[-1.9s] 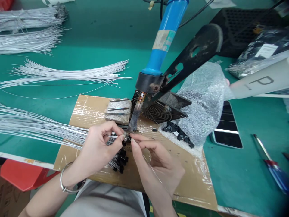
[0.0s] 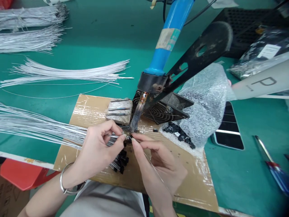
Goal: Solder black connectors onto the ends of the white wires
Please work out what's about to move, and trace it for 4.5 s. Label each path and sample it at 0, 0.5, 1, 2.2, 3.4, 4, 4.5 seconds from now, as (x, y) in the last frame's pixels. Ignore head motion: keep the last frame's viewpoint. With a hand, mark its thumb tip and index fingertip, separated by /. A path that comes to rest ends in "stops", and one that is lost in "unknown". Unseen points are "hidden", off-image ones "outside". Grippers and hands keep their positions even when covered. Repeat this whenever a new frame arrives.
white wire with black connector: (128, 138) (127, 138) (123, 145) (120, 155) (121, 155) (120, 152) hidden
thin silver solder wire: (152, 165) (151, 165) (159, 168) (150, 178) (150, 179) (148, 178) (160, 168)
left hand: (123, 136)/(120, 140) (123, 135)/(120, 140) (118, 142)/(116, 148) (113, 154)/(114, 161) (114, 154)/(115, 160) (108, 153)/(113, 145) (99, 156)/(99, 129)
right hand: (133, 144)/(136, 148) (134, 144)/(136, 149) (146, 142)/(137, 146) (128, 148)/(127, 160) (129, 149)/(128, 161) (127, 147)/(127, 159) (169, 155)/(141, 151)

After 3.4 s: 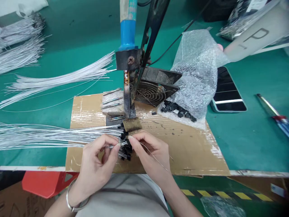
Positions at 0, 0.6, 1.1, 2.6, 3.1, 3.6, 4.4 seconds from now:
thin silver solder wire: (155, 159) (154, 159) (164, 148) hidden hidden hidden (161, 141)
small brown rectangular pad: (132, 125) (132, 125) (132, 125) (237, 133) (234, 131) (220, 131) (128, 132)
left hand: (117, 144)/(119, 150) (112, 145)/(114, 136) (106, 152)/(100, 126) (95, 141)/(95, 137) (99, 136)/(95, 131) (92, 131)/(95, 130) (117, 134)/(119, 131)
right hand: (131, 137)/(132, 147) (128, 135)/(131, 147) (169, 133)/(144, 136) (246, 133)/(246, 129) (245, 129)/(248, 128) (229, 137)/(230, 130) (137, 130)/(138, 127)

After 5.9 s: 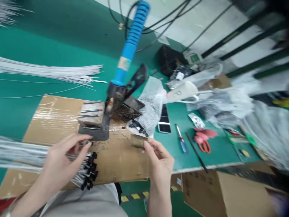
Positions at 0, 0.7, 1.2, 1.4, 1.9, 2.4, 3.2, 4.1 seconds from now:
thin silver solder wire: hidden hidden hidden hidden hidden (150, 160) hidden (146, 149)
small brown rectangular pad: (139, 142) (163, 150) stops
screwdriver with blue and red handle: (181, 139) (207, 147) (224, 151) (208, 155) (125, 172) (134, 145) (134, 132) (132, 135)
orange-handled scissors: (204, 145) (207, 143) (213, 146) (198, 150) (93, 173) (72, 153) (79, 141) (77, 153)
right hand: (145, 142)/(145, 140) (195, 142)/(199, 142) (222, 144)/(223, 147) unknown

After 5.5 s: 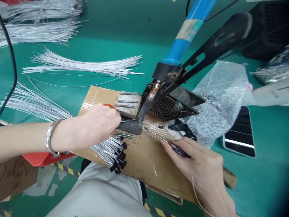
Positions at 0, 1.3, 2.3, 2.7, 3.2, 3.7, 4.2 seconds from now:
screwdriver with blue and red handle: (172, 145) (196, 173) (159, 158) (155, 153) (154, 151) stops
orange-handled scissors: (110, 108) hidden (90, 109) stops
pointed metal soldering tip: hidden hidden (145, 149) (141, 145) stops
left hand: (109, 122)/(108, 128) (106, 110)/(106, 114) (132, 160)/(134, 164) (133, 160)/(134, 162) (134, 161)/(135, 163) stops
right hand: (164, 140)/(171, 147) (179, 161)/(187, 172) (143, 149)/(143, 151) (139, 144)/(140, 148) (139, 144)/(140, 149) (138, 143)/(140, 146) (137, 141)/(140, 144)

